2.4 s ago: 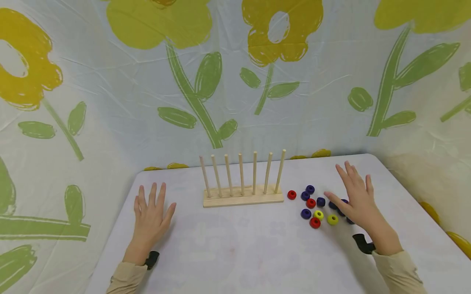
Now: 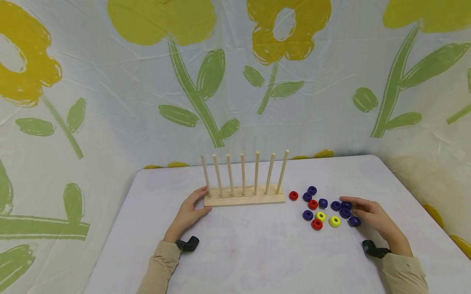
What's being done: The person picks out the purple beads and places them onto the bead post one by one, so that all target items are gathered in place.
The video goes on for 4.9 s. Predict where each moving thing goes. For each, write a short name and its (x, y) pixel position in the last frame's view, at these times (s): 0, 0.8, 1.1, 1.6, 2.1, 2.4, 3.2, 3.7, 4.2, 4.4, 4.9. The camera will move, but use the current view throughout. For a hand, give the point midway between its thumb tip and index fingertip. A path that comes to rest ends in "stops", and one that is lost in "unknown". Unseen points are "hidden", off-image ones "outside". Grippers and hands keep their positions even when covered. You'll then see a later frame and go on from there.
purple bead: (347, 206) (347, 205) (347, 205) (347, 205) (350, 201) (350, 194) (344, 176) (335, 165) (318, 152) (310, 149) (286, 141)
right hand: (349, 205) (348, 205) (348, 204) (348, 206) (351, 202) (351, 195) (346, 178) (339, 168) (321, 155) (312, 151) (288, 143)

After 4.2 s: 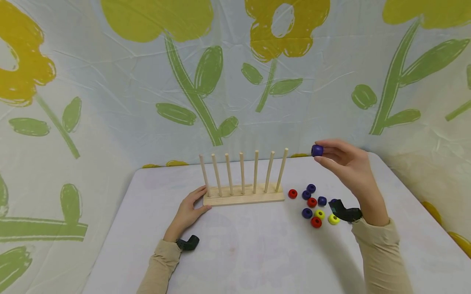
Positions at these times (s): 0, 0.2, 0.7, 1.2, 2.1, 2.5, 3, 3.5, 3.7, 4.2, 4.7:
purple bead: (317, 150) (309, 147) (285, 139) (258, 136) (214, 139) (202, 145) (201, 154) (201, 157) (201, 157) (201, 159) (209, 195)
right hand: (320, 153) (312, 149) (287, 141) (257, 137) (213, 140) (201, 147) (199, 156) (198, 159) (198, 159) (198, 161) (198, 157)

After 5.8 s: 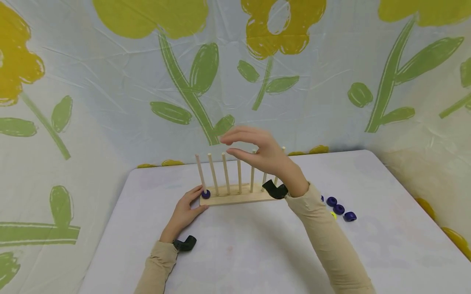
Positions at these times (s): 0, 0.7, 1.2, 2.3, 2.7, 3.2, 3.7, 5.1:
purple bead: (319, 199) (319, 199) (319, 199) (319, 199) (318, 199) (320, 196) (316, 186) (299, 160)
right hand: (226, 148) (289, 151) (319, 165) (319, 199) (319, 200) (319, 197) (316, 186) (301, 161)

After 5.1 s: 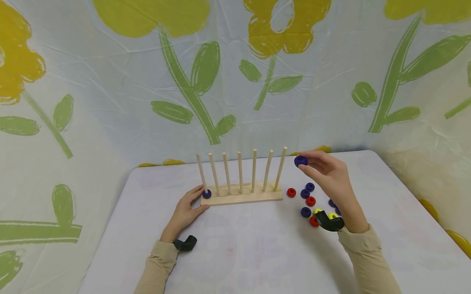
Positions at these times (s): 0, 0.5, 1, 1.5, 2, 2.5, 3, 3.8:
purple bead: (301, 161) (285, 149) (261, 140) (231, 135) (209, 137) (202, 141) (198, 150) (198, 156)
right hand: (303, 162) (287, 152) (262, 142) (232, 137) (208, 138) (202, 141) (197, 149) (198, 156)

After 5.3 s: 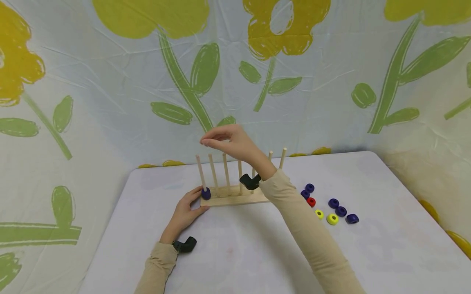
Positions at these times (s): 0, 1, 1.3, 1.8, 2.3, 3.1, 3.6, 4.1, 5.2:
purple bead: (309, 188) (309, 188) (309, 188) (309, 188) (309, 188) (312, 191) (315, 193) (314, 185) (299, 154)
right hand: (203, 143) (263, 149) (285, 155) (310, 166) (312, 180) (314, 192) (316, 195) (314, 185) (300, 153)

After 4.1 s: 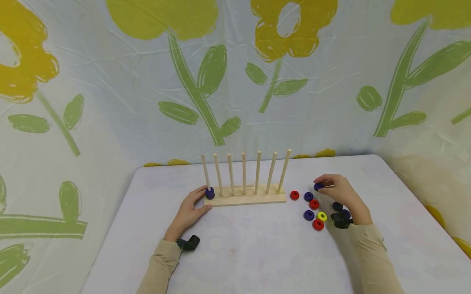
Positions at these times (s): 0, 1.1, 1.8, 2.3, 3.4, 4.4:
purple bead: (319, 186) (304, 155) (283, 138) (265, 131) (221, 128) (205, 151)
right hand: (318, 187) (304, 155) (283, 138) (264, 129) (219, 128) (205, 150)

